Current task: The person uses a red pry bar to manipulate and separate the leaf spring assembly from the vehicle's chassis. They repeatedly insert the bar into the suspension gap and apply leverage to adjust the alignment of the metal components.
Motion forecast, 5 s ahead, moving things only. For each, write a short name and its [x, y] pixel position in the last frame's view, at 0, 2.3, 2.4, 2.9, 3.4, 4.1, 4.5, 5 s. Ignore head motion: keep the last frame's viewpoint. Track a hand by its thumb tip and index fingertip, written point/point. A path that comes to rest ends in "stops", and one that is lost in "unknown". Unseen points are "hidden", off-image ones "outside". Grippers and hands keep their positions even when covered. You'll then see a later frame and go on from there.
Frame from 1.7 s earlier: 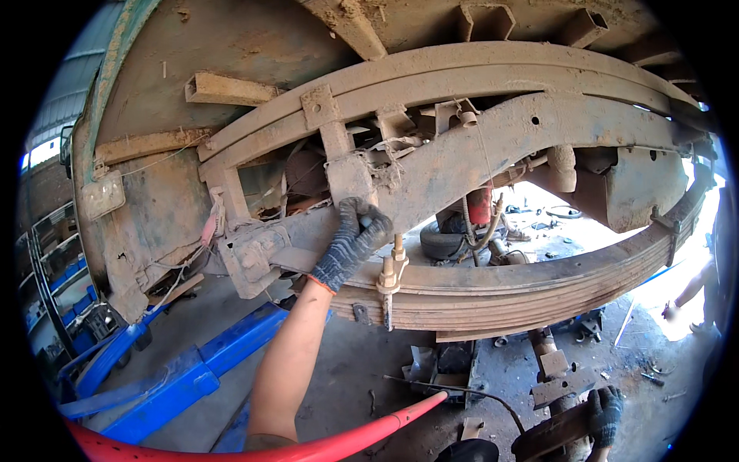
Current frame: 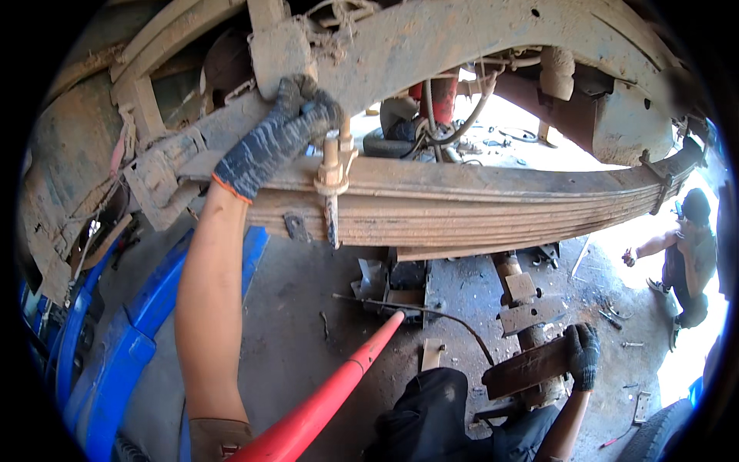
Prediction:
rusty brake drum on axle: [531, 367] [529, 370] [529, 368] [527, 367] [523, 368] [531, 365] [543, 365] [562, 363]
left hand: [308, 125]/[321, 116] [292, 103]/[302, 95] [304, 115]/[307, 104] [330, 108]/[319, 93] [319, 108]/[317, 97] [173, 267]/[183, 263] [424, 376]/[425, 379] [577, 276]/[575, 289]
right hand: [570, 331]/[570, 333] [570, 335]/[569, 337] [569, 333]/[569, 335] [569, 332]/[569, 333] [566, 332]/[566, 333] [559, 332]/[560, 331] [587, 335]/[588, 332] [527, 408]/[535, 403]

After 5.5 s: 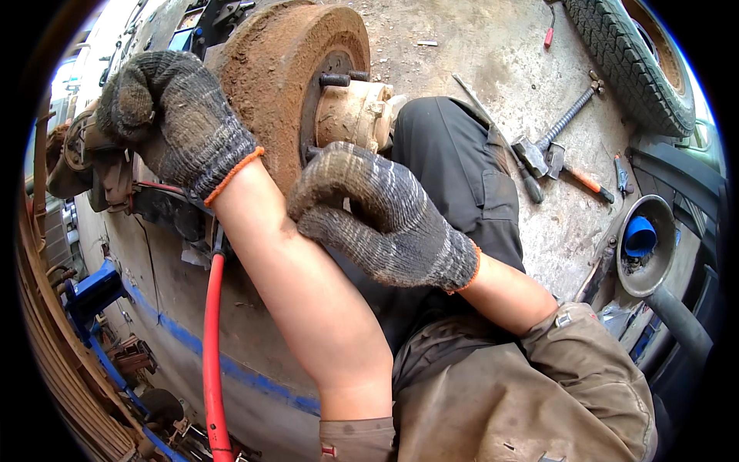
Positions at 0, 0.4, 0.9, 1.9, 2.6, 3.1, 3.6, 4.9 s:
left hand: [105, 112]/[111, 136] [91, 105]/[103, 131] [95, 121]/[112, 142] [102, 141]/[119, 140] [110, 108]/[127, 132] [111, 115]/[125, 129] outside [423, 219]/[424, 216]
right hand: [312, 222]/[305, 192] [335, 232]/[317, 228] [330, 240]/[324, 222] [325, 235]/[312, 219] [314, 291]/[309, 264] [291, 230]/[292, 210] [406, 292]/[399, 275] [40, 230]/[55, 224]

